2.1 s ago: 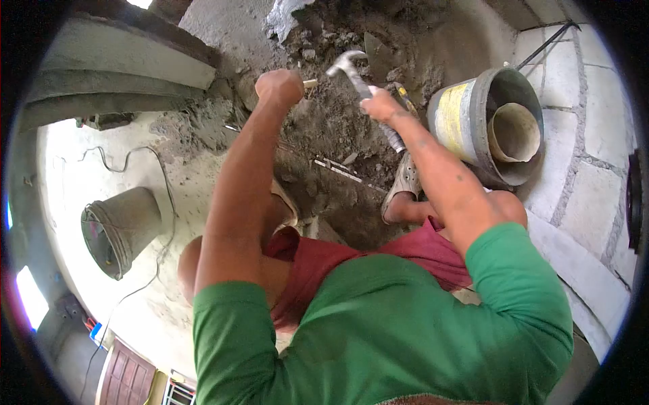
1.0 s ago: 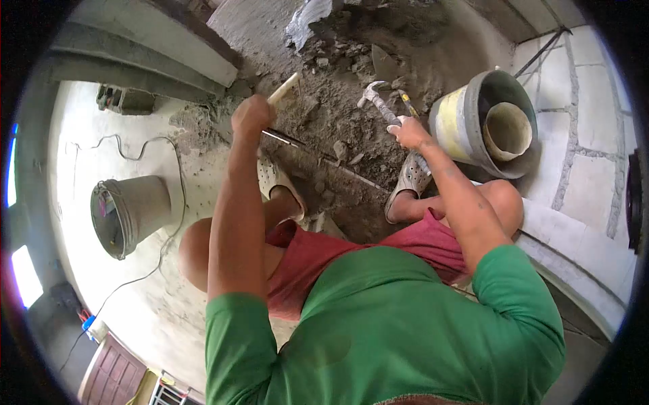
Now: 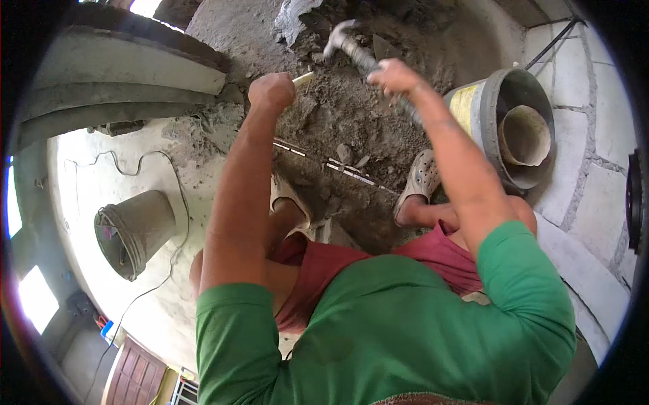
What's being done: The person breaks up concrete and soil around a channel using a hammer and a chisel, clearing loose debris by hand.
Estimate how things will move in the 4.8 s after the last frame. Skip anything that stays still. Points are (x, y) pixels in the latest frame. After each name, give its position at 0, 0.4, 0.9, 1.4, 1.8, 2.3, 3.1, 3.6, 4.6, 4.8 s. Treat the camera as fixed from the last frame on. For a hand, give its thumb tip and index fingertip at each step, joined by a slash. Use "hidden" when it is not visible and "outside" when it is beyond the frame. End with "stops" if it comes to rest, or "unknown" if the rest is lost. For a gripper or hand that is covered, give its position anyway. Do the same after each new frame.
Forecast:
claw hammer with wrapped grey handle: (372, 69) (359, 78) (398, 31) (423, 35) (404, 60) (324, 46) (333, 81) (344, 42) (392, 119) (421, 90)
chisel with pale wooden stick handle: (300, 80) (300, 79) (301, 79) (296, 89) (282, 102) (277, 105) (282, 110) (285, 92) (328, 93) (325, 88)
left hand: (286, 91)/(284, 90) (287, 92)/(286, 92) (287, 89)/(284, 87) (284, 105)/(280, 105) (277, 120)/(271, 124) (277, 126)/(275, 130) (281, 131)/(276, 135) (275, 113)/(272, 113) (310, 92)/(305, 93) (303, 91)/(300, 91)
right hand: (369, 78)/(374, 78) (358, 86)/(365, 84) (384, 13)/(387, 20) (407, 37)/(414, 42) (394, 68)/(400, 62) (308, 46)/(304, 20) (342, 85)/(340, 76) (320, 33)/(327, 31) (383, 123)/(386, 127) (412, 90)/(414, 95)

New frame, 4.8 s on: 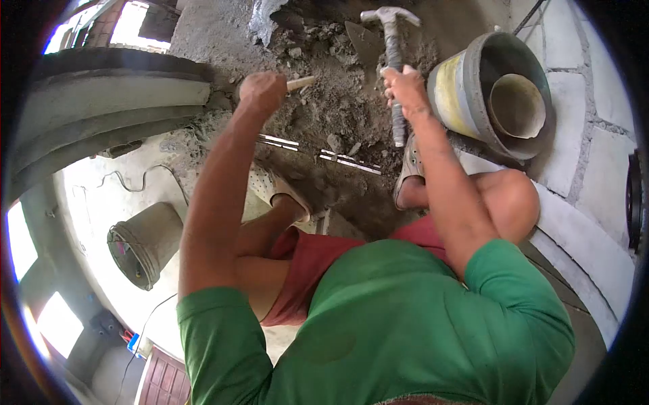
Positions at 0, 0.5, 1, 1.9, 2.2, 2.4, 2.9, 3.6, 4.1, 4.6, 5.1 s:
claw hammer with wrapped grey handle: (394, 69) (345, 112) (399, 69) (380, 83) (432, 33) (347, 42) (360, 19) (356, 20) (386, 41) (377, 115) (379, 115)
chisel with pale wooden stick handle: (298, 83) (296, 90) (291, 91) (278, 97) (267, 107) (269, 106) (268, 105) (269, 104) (254, 121) (161, 117) (207, 160)
left hand: (276, 90)/(275, 89) (278, 100)/(274, 101) (271, 103)/(268, 102) (257, 110)/(254, 110) (255, 127)/(252, 126) (258, 129)/(255, 129) (254, 127)/(253, 126) (255, 125)/(254, 125) (237, 131)/(230, 135) (157, 157)/(154, 162) (194, 217)/(186, 209)
right hand: (384, 70)/(388, 75) (343, 116)/(349, 114) (388, 67)/(394, 72) (372, 89)/(377, 91) (415, 9)/(422, 14) (340, 46)/(349, 42) outside outside (373, 52)/(381, 52) (381, 131)/(386, 127) (340, 154)/(330, 145)

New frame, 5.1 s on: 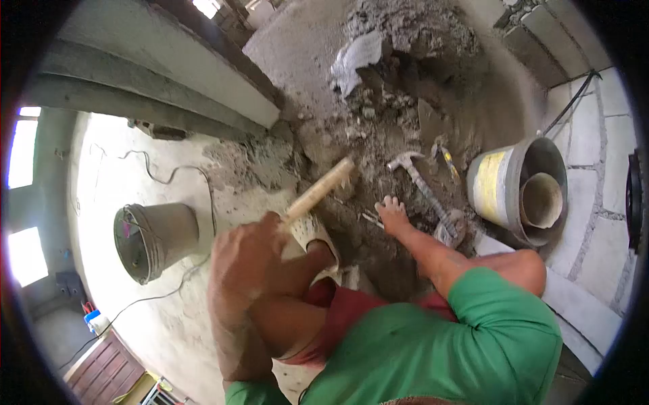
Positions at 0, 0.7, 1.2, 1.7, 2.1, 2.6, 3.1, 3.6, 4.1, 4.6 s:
chisel with pale wooden stick handle: (317, 191) (302, 190) (257, 191) (281, 194) (302, 196) (248, 169) (225, 162) (224, 160) (229, 165) (245, 169)
left hand: (285, 241)/(273, 230) (269, 242)/(258, 230) (235, 239)/(225, 227) unknown
right hand: (386, 218)/(378, 207) (350, 194)/(346, 180) (389, 207)/(390, 206) unknown

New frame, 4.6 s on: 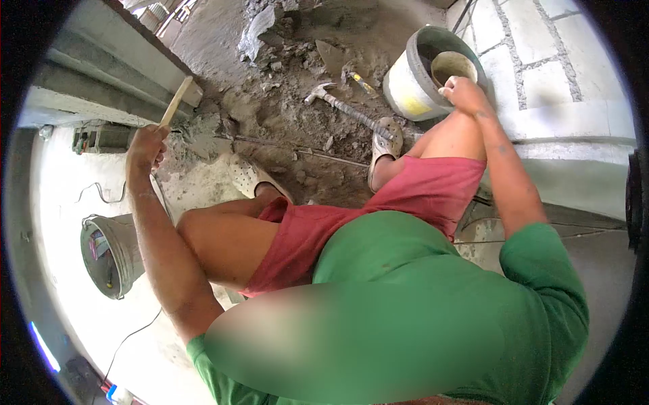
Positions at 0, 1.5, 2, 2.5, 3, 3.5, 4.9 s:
claw hammer with wrapped grey handle: (350, 111) (317, 79) (337, 31) (299, 82) (300, 85) (326, 41) (307, 84)
chisel with pale wooden stick handle: (175, 102) (248, 76) (244, 88) (244, 89) (251, 82) stops
left hand: (168, 125)/(164, 138) (236, 92)/(230, 94) (232, 104)/(228, 105) (232, 105)/(226, 105) (239, 96)/(233, 96) stops
right hand: (440, 87)/(446, 90) (316, 79)/(322, 92) (322, 6)/(321, 17) (292, 77)/(305, 83) (296, 75)/(306, 81) (317, 29)/(317, 41) (305, 83)/(312, 86)

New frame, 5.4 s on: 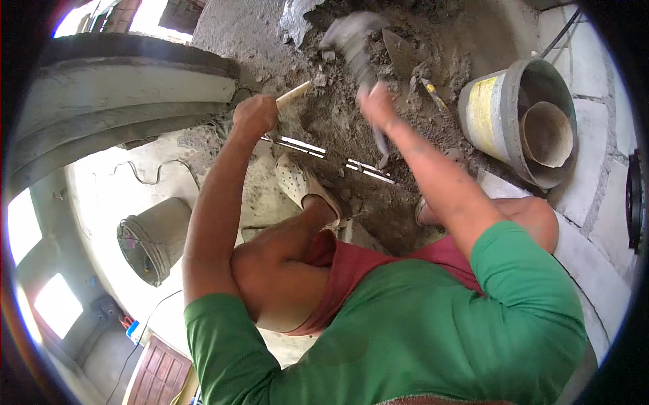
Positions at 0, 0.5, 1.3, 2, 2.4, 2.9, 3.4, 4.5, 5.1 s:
claw hammer with wrapped grey handle: (367, 83) (416, 39) (401, 125) (348, 79) (421, 38) (402, 56) (335, 103) (367, 67) (382, 62)
chisel with pale wooden stick handle: (292, 95) (290, 96) (273, 87) (284, 82) (284, 84) (284, 84) (291, 100) (287, 82) (281, 87)
left hand: (271, 113)/(269, 112) (271, 114)/(268, 112) (259, 107)/(255, 106) (266, 103)/(264, 100) (265, 103)/(264, 101) (265, 101)/(263, 101) (264, 113)/(261, 111) (267, 96)/(260, 98) (264, 100)/(256, 103)
right hand: (369, 77)/(375, 85) (397, 40)/(401, 49) (394, 135)/(401, 140) (346, 71)/(352, 81) (404, 23)/(408, 32) (392, 62)/(397, 65) (335, 113)/(342, 111) (359, 65)/(365, 76) (371, 59)/(375, 69)

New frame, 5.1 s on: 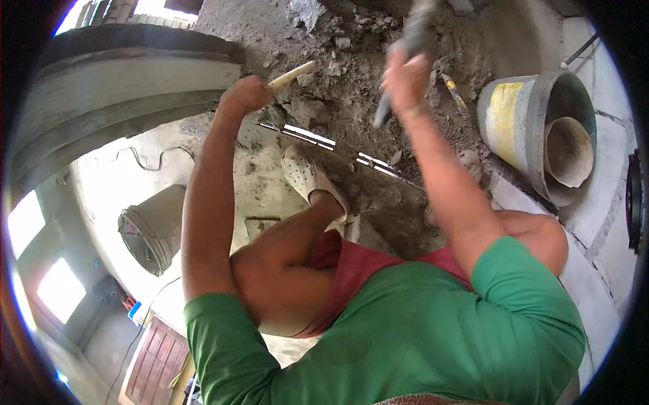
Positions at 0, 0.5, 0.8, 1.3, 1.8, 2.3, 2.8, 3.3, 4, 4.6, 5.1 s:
claw hammer with wrapped grey handle: (406, 56) (451, 35) (377, 96) (363, 85) (504, 40) (406, 81) (337, 77) (355, 36) (393, 77) (364, 55) (349, 93)
chisel with pale wooden stick handle: (290, 76) (290, 76) (290, 76) (290, 77) (285, 86) (268, 72) (275, 67) (276, 68) (278, 68) (276, 69) (273, 72)
left hand: (271, 89)/(262, 93) (268, 91)/(263, 92) (266, 90)/(260, 90) (267, 91)/(261, 90) (269, 110)/(262, 110) (256, 92)/(250, 99) (260, 84)/(255, 85) (257, 88)/(254, 86) (260, 89)/(254, 86) (257, 88)/(254, 85) (253, 92)/(251, 90)
right hand: (394, 52)/(397, 63) (435, 21)/(433, 36) (370, 96)/(376, 103) (372, 73)/(375, 85) (495, 27)/(487, 37) (403, 76)/(401, 92) (332, 73)/(349, 74) (342, 39)/(353, 49) (387, 80)/(396, 93) (356, 55)/(368, 67) (339, 96)/(352, 102)

